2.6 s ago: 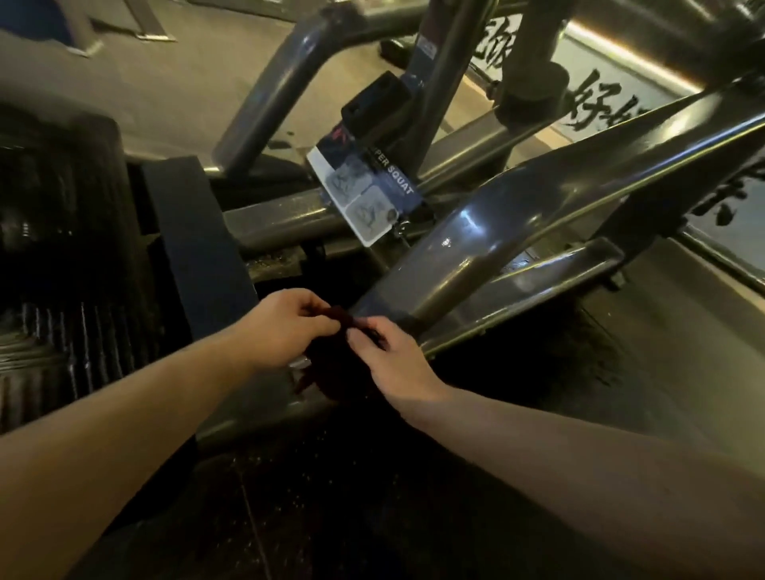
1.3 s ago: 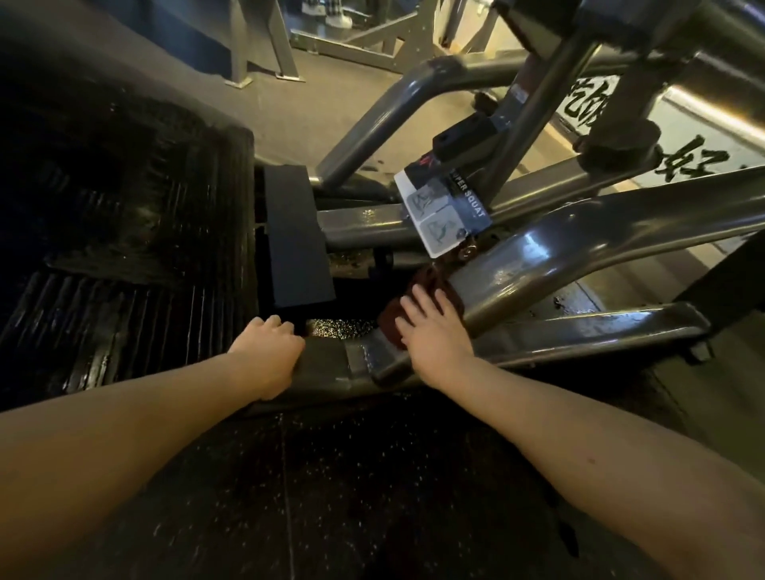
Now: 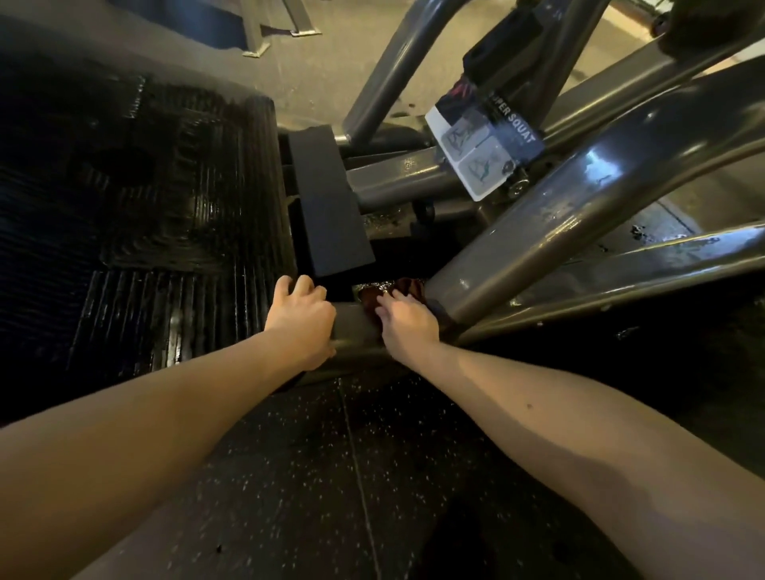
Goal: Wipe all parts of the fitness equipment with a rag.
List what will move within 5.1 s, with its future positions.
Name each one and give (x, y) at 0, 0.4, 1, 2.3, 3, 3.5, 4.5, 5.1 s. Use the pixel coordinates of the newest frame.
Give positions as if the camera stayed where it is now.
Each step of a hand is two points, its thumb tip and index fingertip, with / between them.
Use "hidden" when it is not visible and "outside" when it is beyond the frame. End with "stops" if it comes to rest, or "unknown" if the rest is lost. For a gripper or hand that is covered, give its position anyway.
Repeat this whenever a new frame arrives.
dark red rag: (390, 295) (380, 310) (362, 315) (341, 332) (348, 321) (351, 333) (380, 329) (389, 328)
left hand: (339, 346)/(330, 313) (319, 342)/(308, 304) (301, 366)/(297, 316) stops
right hand: (386, 302)/(380, 289) (373, 334)/(372, 302) (350, 341)/(345, 305) (344, 352)/(330, 327) (333, 339)/(317, 313) (338, 358)/(325, 324) (374, 338)/(378, 313) (397, 343)/(396, 310)

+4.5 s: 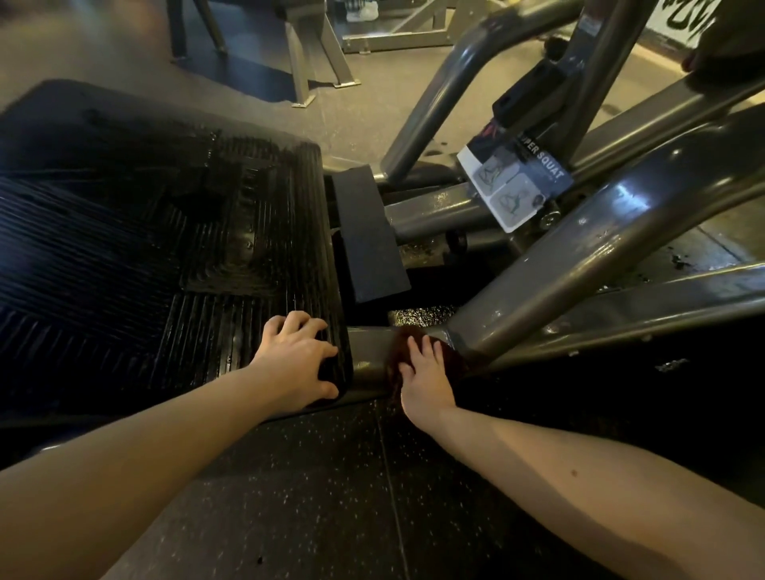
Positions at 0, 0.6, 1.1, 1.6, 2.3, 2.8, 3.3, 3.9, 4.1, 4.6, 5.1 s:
dark red rag: (416, 353) (425, 353) (421, 335) (453, 449) (433, 319) (422, 328) (447, 302) (451, 248) (442, 242) (422, 199) (432, 189)
left hand: (342, 385)/(341, 342) (341, 385)/(341, 342) (344, 382)/(341, 336) (371, 361)/(362, 337) (422, 278)/(419, 288) (410, 275)/(403, 285) (442, 309)/(424, 261) (460, 233)/(434, 160) (451, 226)/(425, 161) (401, 200)/(391, 174) (395, 273)/(388, 243)
right hand: (410, 361)/(414, 337) (432, 367)/(431, 335) (434, 347)/(426, 324) (446, 412)/(430, 408) (464, 276)/(439, 273) (455, 314)/(440, 308) (476, 275)/(464, 270) (462, 231)/(454, 209) (452, 222)/(441, 221) (434, 184)/(438, 185) (446, 182)/(445, 177)

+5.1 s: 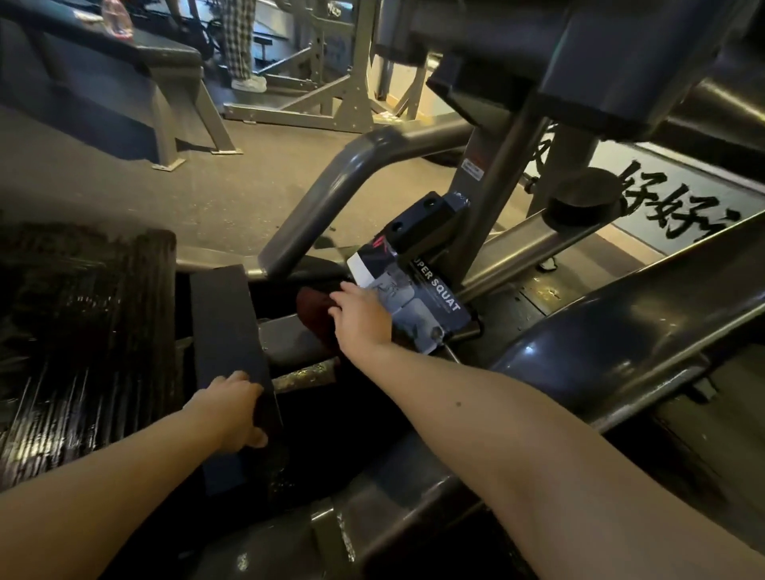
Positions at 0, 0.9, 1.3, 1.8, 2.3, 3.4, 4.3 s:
dark red rag: (318, 313) (303, 328) (318, 317) (273, 334) (246, 364) (296, 323) (356, 302)
left hand: (268, 436)/(260, 382) (259, 445)/(251, 383) (259, 444)/(251, 382) (258, 444)/(251, 383) (234, 451)/(219, 397) (254, 398)/(232, 355) (342, 275)/(332, 269)
right hand: (334, 308)/(334, 298) (318, 326)/(321, 304) (335, 319)/(343, 300) (284, 324)/(280, 315) (256, 360)/(255, 345) (312, 315)/(307, 307) (363, 252)/(344, 263)

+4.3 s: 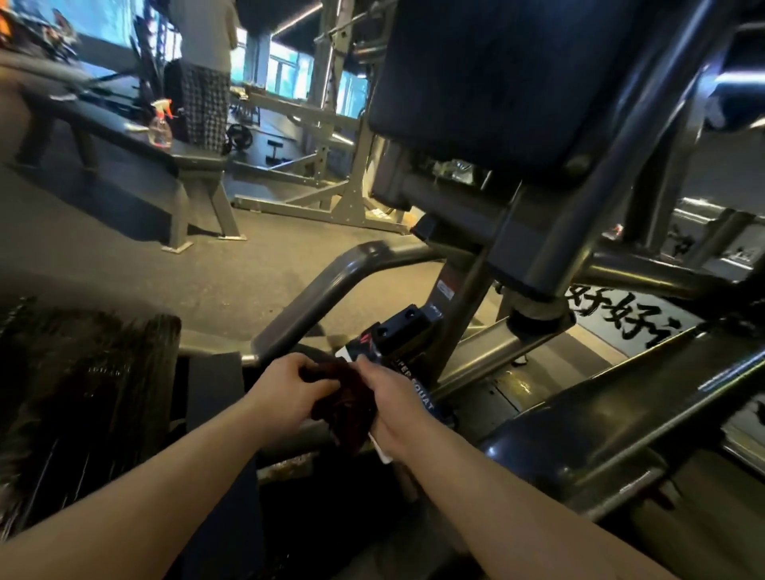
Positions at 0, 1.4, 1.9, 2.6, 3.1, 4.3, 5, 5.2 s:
dark red rag: (347, 404) (419, 67) outside outside outside outside outside outside
left hand: (337, 381)/(329, 375) (440, 22)/outside outside outside outside outside outside outside
right hand: (355, 362)/(338, 369) outside outside outside outside outside outside outside

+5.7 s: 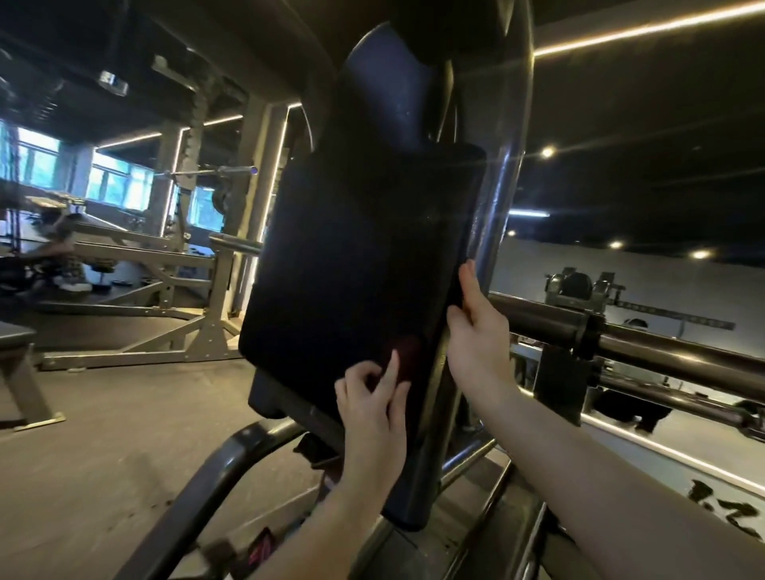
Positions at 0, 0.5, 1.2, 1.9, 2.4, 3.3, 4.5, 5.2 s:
dark red rag: (402, 359) (399, 310) (429, 196) (436, 143) (374, 151) (387, 80) (375, 51) (386, 98)
left hand: (403, 392)/(397, 353) (402, 337)/(395, 304) (430, 218)/(425, 188) (421, 159)/(424, 135) (367, 163)/(358, 147) (379, 90)/(373, 81) (375, 51)/(374, 50) (376, 122)/(380, 106)
right hand: (455, 300)/(467, 259) (450, 306)/(464, 262) (473, 180)/(472, 156) (471, 188)/(484, 146) (453, 145)/(443, 158) (431, 140)/(432, 140) (426, 136)/(430, 126) (427, 141)/(428, 129)

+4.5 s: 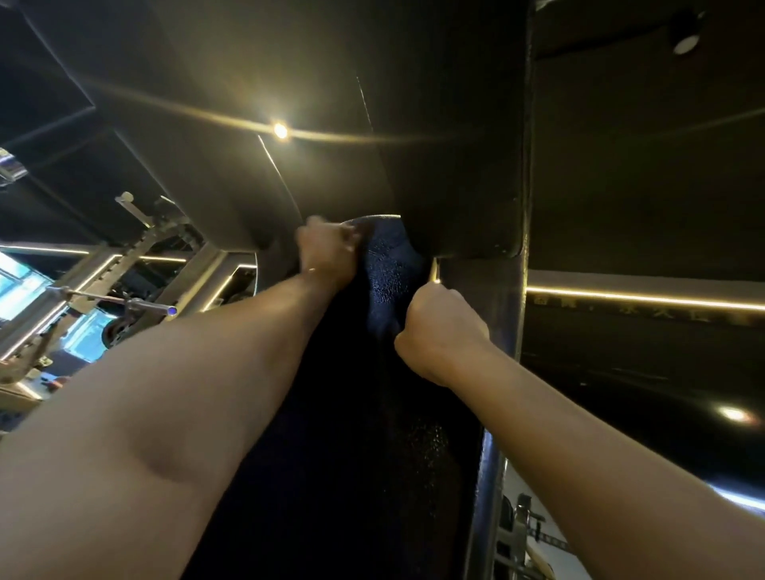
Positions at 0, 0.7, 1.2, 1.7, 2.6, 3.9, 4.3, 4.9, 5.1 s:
dark red rag: (356, 233) (362, 277) (349, 299) (327, 315) (356, 333) (336, 431) (214, 412) (233, 335) (245, 337)
left hand: (357, 233)/(355, 232) (345, 297)/(352, 282) (339, 319)/(341, 303) (320, 328)/(315, 317) (335, 355)/(339, 330) (327, 465)/(338, 420) (197, 434)/(195, 406) (219, 350)/(218, 336) (240, 345)/(241, 332)
right hand: (407, 328)/(416, 319) (408, 335)/(410, 321) (409, 336)/(412, 322) (418, 386)/(405, 328) (411, 365)/(397, 343) (357, 455)/(353, 413) (329, 501)/(335, 462) (303, 500)/(319, 449) (305, 499)/(322, 447)

